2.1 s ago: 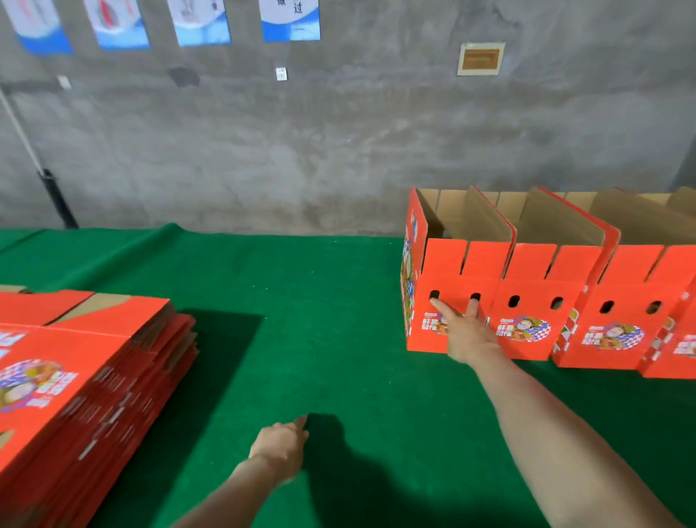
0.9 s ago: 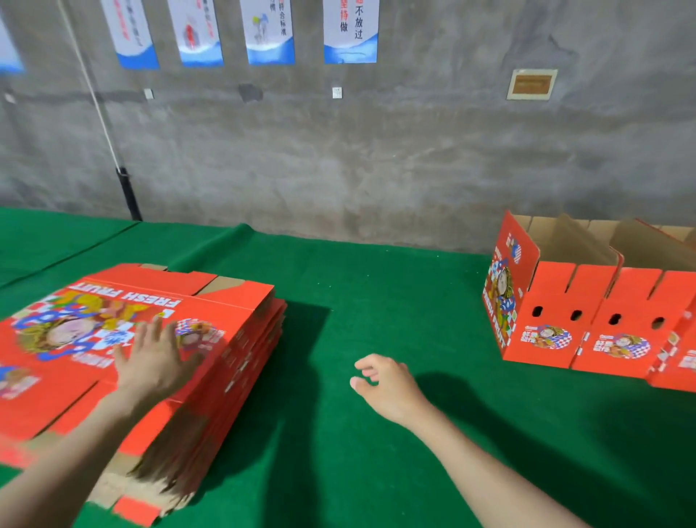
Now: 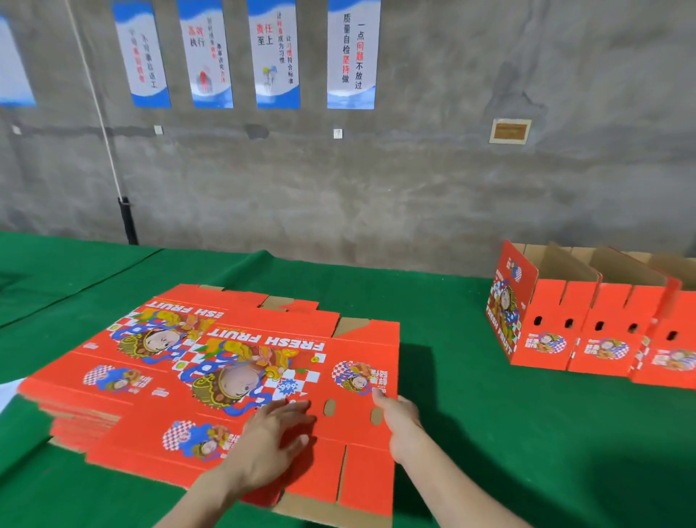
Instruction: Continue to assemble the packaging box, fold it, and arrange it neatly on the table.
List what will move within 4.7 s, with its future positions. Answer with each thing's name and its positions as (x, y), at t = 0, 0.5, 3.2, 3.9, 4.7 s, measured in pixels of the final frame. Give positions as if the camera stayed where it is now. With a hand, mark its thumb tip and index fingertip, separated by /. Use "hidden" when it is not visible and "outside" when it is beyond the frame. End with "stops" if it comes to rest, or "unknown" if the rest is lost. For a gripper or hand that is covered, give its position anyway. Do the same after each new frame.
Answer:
red fruit packaging box: (266, 397) (439, 397) (566, 457) (530, 452) (556, 459)
left hand: (309, 430)/(318, 409) (310, 324)/(293, 308) (392, 366)/(406, 363) (392, 371)/(369, 324) (391, 366)/(409, 302)
right hand: (370, 391)/(374, 398) (559, 424)/(552, 421) (630, 380)/(614, 396) (575, 396)/(598, 362) (536, 359)/(535, 326)

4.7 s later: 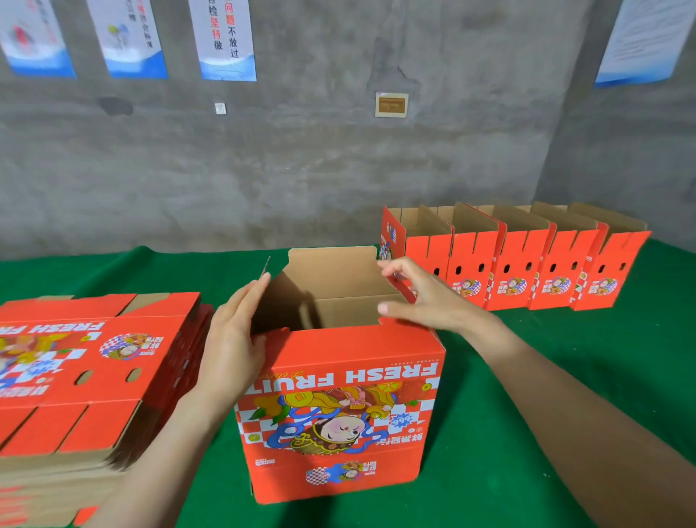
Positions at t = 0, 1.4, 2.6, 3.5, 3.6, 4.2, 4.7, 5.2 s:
red fruit packaging box: (339, 386) (340, 407) (345, 411) (332, 340) (337, 329) (345, 336) (342, 294) (351, 251)
left hand: (253, 341)/(262, 274) (298, 326)/(300, 315) (262, 325)/(251, 354) (226, 309)/(217, 310) (248, 326)/(238, 305) (313, 353)/(326, 357) (298, 401)/(293, 387) (292, 386)/(293, 370)
right hand: (379, 306)/(378, 277) (386, 327)/(377, 317) (425, 332)/(418, 343) (401, 342)/(406, 304) (396, 351)/(407, 307) (371, 429)/(346, 388) (366, 414)/(347, 369) (371, 308)/(347, 276)

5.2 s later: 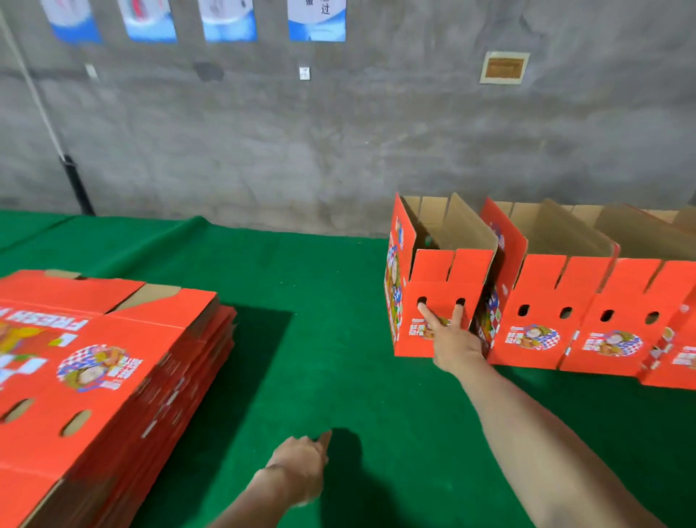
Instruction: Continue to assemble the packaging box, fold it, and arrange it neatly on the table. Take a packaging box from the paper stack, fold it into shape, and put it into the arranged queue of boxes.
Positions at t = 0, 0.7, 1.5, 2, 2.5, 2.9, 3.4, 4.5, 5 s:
red fruit packaging box: (71, 365) (71, 365) outside outside (122, 471) outside outside outside outside
left hand: (315, 453)/(323, 421) (307, 464)/(302, 433) (169, 519)/(125, 459) outside/(82, 462) (35, 414)/outside (53, 311)/(57, 321) (78, 489)/(86, 466) (198, 521)/outside (221, 435)/(207, 381)
right hand: (450, 351)/(419, 296) (379, 395)/(382, 368) outside (199, 450)/(198, 448) (442, 396)/(462, 386) (576, 501)/(591, 459) (516, 473)/(559, 484) outside outside

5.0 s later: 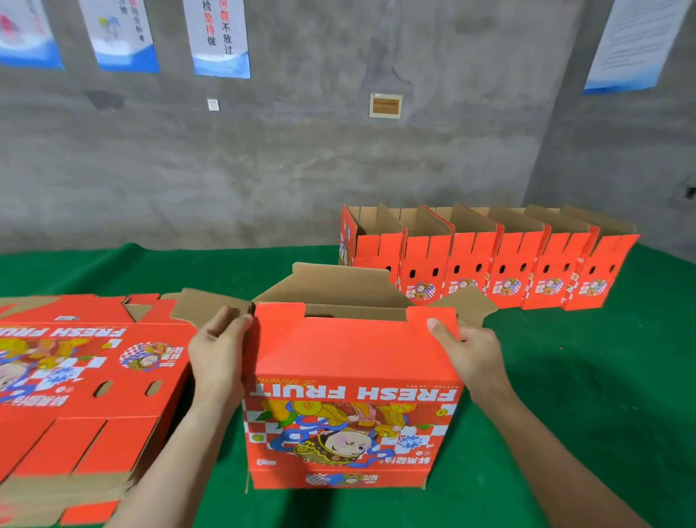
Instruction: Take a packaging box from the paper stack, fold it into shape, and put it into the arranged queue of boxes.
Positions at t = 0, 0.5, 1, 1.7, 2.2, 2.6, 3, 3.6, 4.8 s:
red fruit packaging box: (350, 386) (340, 389) (344, 388) (337, 387) (345, 385) (343, 396) (344, 399) (344, 399) (321, 332)
left hand: (252, 321)/(232, 308) (270, 343)/(229, 289) (274, 332)/(255, 261) (294, 335)/(286, 281) (297, 330)/(297, 282) (282, 334)/(282, 304) (309, 339)/(289, 316) (314, 348)/(295, 304) (225, 292)/(220, 298)
right hand: (430, 319)/(435, 348) (408, 337)/(381, 298) (365, 337)/(375, 296) (426, 307)/(459, 252) (404, 320)/(396, 322) (408, 316)/(396, 284) (387, 335)/(392, 312) (383, 342)/(398, 314) (411, 328)/(414, 284)

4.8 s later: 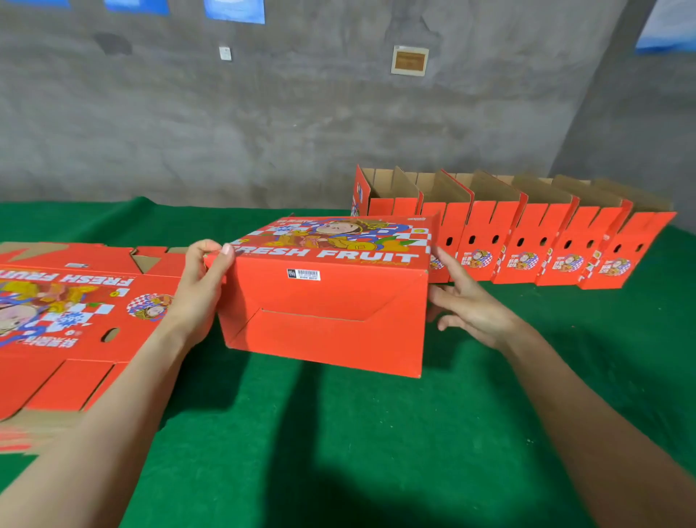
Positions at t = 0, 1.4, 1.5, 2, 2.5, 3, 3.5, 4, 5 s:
red fruit packaging box: (326, 292) (334, 260) (340, 278) (315, 272) (304, 260) (309, 233) (302, 207) (315, 206) (325, 213)
left hand: (228, 244)/(222, 250) (332, 311)/(306, 275) (330, 311)/(307, 275) (288, 293)/(295, 286) (286, 282)/(294, 278) (290, 262)/(294, 255) (285, 338)/(271, 321) (281, 335)/(279, 320) (277, 346)/(279, 321)
right hand: (420, 293)/(427, 248) (365, 354)/(386, 338) (372, 333)/(397, 321) (344, 312)/(349, 290) (343, 297)/(348, 271) (323, 324)/(306, 292) (313, 289)/(305, 253) (326, 268)/(312, 241) (344, 217)/(349, 209)

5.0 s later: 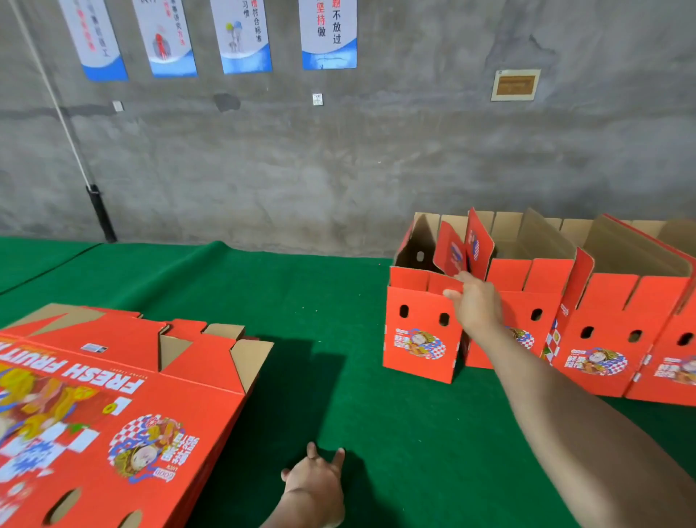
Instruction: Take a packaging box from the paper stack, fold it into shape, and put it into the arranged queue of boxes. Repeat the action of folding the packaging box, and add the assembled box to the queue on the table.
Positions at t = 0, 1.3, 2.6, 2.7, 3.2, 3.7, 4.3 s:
red fruit packaging box: (426, 302) (606, 377) stops
red fruit packaging box: (103, 419) (117, 487) (399, 457) (410, 476) outside outside outside
left hand: (335, 497)/(341, 444) outside/(150, 507) outside outside outside (156, 482)/outside outside/(320, 516)
right hand: (448, 291)/(456, 279) outside outside/(535, 469) (644, 526)/(656, 405) outside outside unknown

